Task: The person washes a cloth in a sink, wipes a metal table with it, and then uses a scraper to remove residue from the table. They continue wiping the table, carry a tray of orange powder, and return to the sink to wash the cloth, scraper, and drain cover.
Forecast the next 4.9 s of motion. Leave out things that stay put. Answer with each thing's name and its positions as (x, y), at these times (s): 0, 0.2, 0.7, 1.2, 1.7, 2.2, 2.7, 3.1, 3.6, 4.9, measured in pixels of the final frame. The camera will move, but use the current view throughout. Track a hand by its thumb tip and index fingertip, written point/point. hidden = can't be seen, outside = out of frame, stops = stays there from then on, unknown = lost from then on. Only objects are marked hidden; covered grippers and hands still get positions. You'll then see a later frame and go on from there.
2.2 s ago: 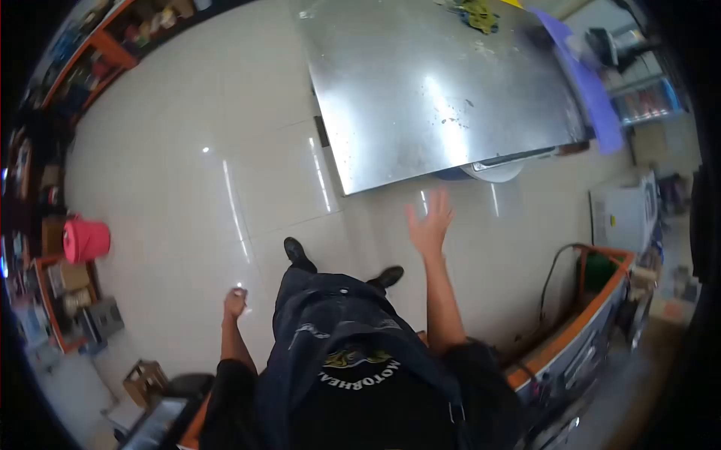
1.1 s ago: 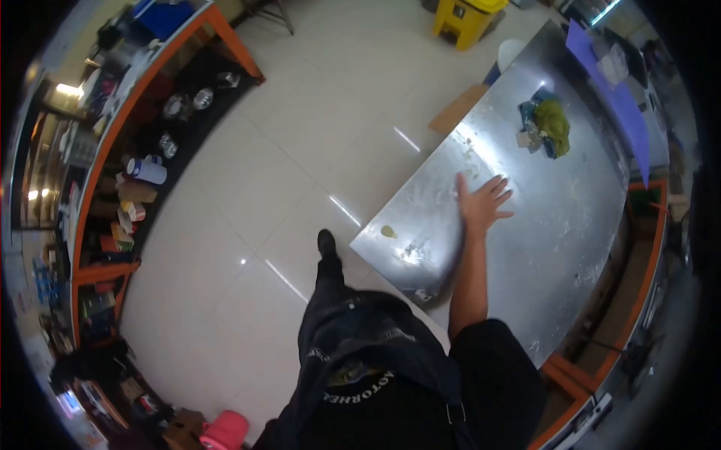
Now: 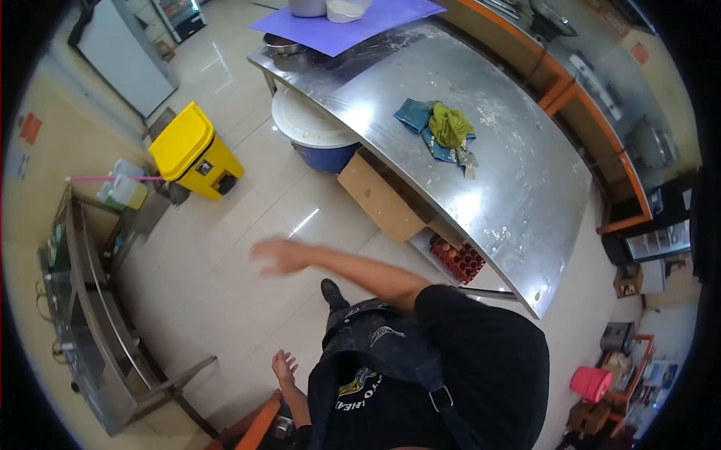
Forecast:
blue cloth: (419, 121) (419, 121) (352, 133) (142, 347) (89, 369) (96, 376) (103, 349) (84, 329) (76, 319) (89, 316)
green cloth: (449, 125) (449, 125) (375, 124) (144, 326) (93, 353) (100, 366) (109, 345) stops
flexible faucet spray head: hidden hidden hidden (47, 279) (47, 279) (47, 279) (52, 281) (52, 307) (52, 298) (50, 315)
left hand: (279, 349)/(281, 349) (271, 333)/(275, 334) (258, 315)/(259, 320) (140, 338)/(145, 326) (83, 360)/(83, 356) (88, 370)/(97, 372) (99, 353)/(104, 355) (81, 336)/(84, 339) (71, 321)/(74, 323) (52, 312)/(50, 317)
right hand: (263, 275)/(253, 259) (402, 126)/(433, 110) (362, 134)/(374, 120) (146, 331)/(128, 323) (91, 310)/(86, 308) (64, 294)/(65, 294) (47, 286)/(49, 285) (46, 305)/(48, 307) (65, 315)/(64, 315) (84, 319)/(88, 319)

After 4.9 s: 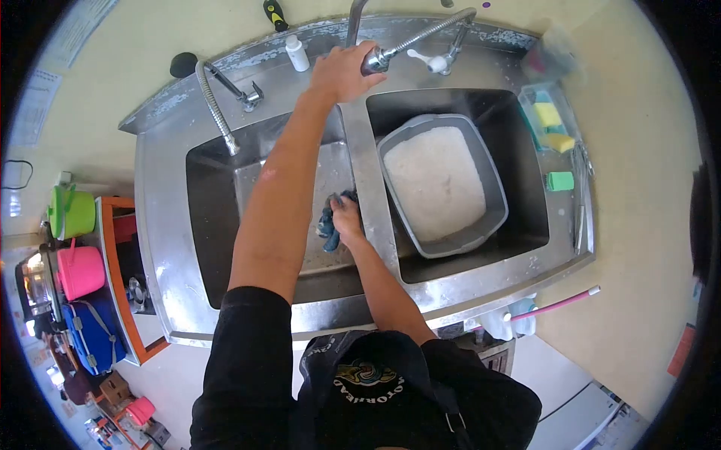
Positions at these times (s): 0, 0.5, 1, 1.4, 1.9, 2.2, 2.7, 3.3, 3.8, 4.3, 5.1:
blue cloth: (332, 222) (323, 158) (318, 192) (331, 188) (323, 196) (314, 196) (308, 218) (334, 206) (315, 203) (292, 189) (283, 207)
flexible faucet spray head: (374, 62) (415, 91) stops
left hand: (384, 79)/(375, 50) (309, 163)/(322, 167) (296, 136)/(295, 138) (315, 170)/(314, 168) (308, 173)/(330, 178) (288, 168)/(284, 182) (250, 200)/(260, 203) (311, 240)/(308, 233) (296, 187)/(293, 184) (281, 200)/(298, 189) (272, 208)/(287, 198)
right hand: (331, 196)/(333, 199) (323, 134)/(315, 140) (315, 175)/(309, 179) (332, 180)/(323, 173) (334, 185)/(324, 187) (329, 193)/(328, 196) (318, 192)/(315, 198) (334, 156)/(322, 162) (329, 203)/(326, 200) (300, 201)/(299, 185) (292, 205)/(292, 192)

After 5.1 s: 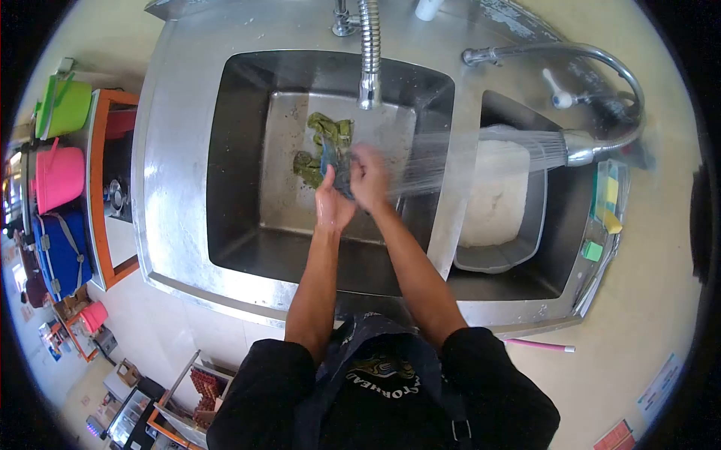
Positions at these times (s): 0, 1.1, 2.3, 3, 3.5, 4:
blue cloth: (339, 166) (338, 187) (392, 145) (393, 170) (392, 189) (361, 166)
left hand: (328, 165)/(348, 158) (347, 163)/(347, 164) (391, 174)/(385, 158) (380, 146)/(394, 156) (383, 148)/(401, 158) (359, 164)/(361, 165)
right hand: (350, 167)/(354, 151) (347, 158)/(345, 163) (408, 123)/(400, 121) (409, 165)/(403, 158) (407, 169)/(401, 165) (348, 177)/(358, 156)

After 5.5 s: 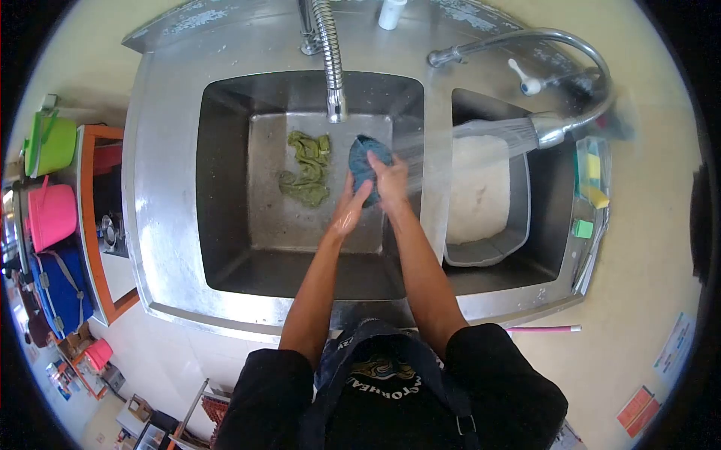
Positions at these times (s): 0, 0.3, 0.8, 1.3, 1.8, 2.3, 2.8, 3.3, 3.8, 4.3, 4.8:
blue cloth: (367, 166) (367, 171) (374, 175) (348, 179) (377, 188) (366, 222) (346, 230) (358, 227) (331, 236) (346, 225) (209, 387)
flexible faucet spray head: (548, 129) (548, 129) (548, 129) (548, 129) (548, 129) (548, 129) (548, 129) (548, 129) (554, 151) hidden hidden
white tap lever: (524, 78) (524, 78) (524, 78) (524, 78) (524, 78) (524, 78) (518, 71) (540, 82) (535, 86) hidden hidden
left hand: (369, 182)/(365, 168) (376, 156)/(362, 153) (369, 180)/(355, 163) (337, 159)/(347, 165) (388, 201)/(387, 164) (382, 218)/(363, 190) (364, 222)/(343, 209) (374, 218)/(358, 207) (340, 230)/(315, 209) (274, 288)/(301, 254) (238, 435)/(237, 422)
right hand: (371, 154)/(371, 151) (383, 170)/(375, 167) (385, 149)/(376, 155) (357, 193)/(367, 174) (373, 173)/(358, 172) (461, 181)/(454, 178) (510, 79)/(519, 67) (572, 109)/(560, 89) (538, 154)/(560, 138) (344, 235)/(335, 196) (225, 389)/(208, 377)

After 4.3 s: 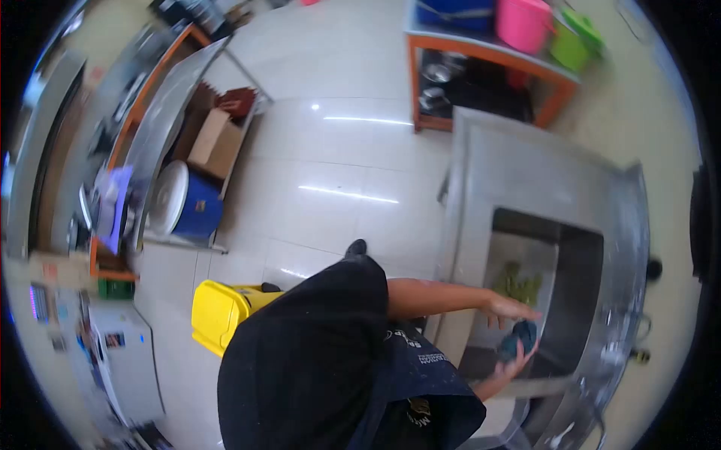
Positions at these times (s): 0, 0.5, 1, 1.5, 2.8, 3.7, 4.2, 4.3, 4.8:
blue cloth: (518, 341) (437, 197) (220, 79) (134, 88) (171, 97) (142, 148) (141, 175) (140, 180) (157, 137)
left hand: (539, 315)/(526, 319) (270, 151)/(282, 154) (203, 85)/(205, 82) (129, 102)/(129, 99) (158, 149)/(160, 151) (125, 193)/(129, 194) unknown
right hand: (519, 343)/(534, 333) (392, 191)/(405, 174) (237, 65)/(236, 62) (144, 66)/(137, 70) (168, 101)/(169, 97) (138, 152)/(137, 148) unknown

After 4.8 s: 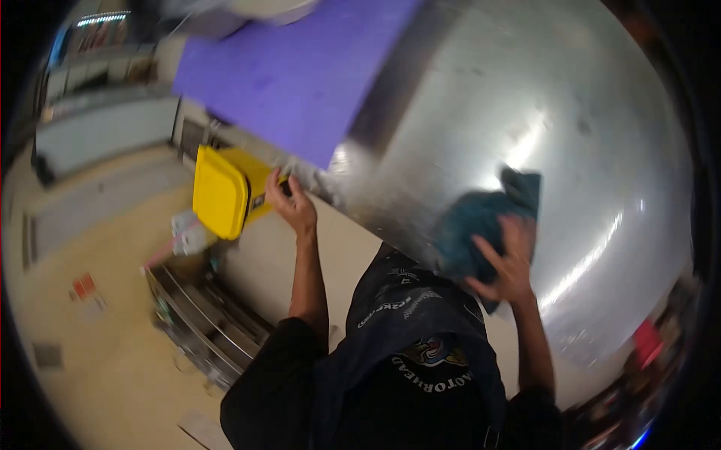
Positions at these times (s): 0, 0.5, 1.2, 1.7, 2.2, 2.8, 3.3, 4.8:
blue cloth: (484, 231) (331, 173) (479, 130) (586, 312) (585, 342) (617, 382) (557, 323) (667, 274)
left hand: (291, 178)/(280, 172) (290, 189)/(310, 174) (274, 189)/(282, 179) (559, 334)/(583, 303) (584, 361)/(576, 349) (590, 389)/(595, 376) (591, 306)/(587, 288) (672, 253)/(664, 263)
right hand: (465, 275)/(480, 227) (305, 187)/(298, 149) (405, 148)/(418, 111) (556, 314)/(581, 297) (564, 352)/(585, 341) (605, 387)/(615, 380) (582, 394)/(587, 388) unknown

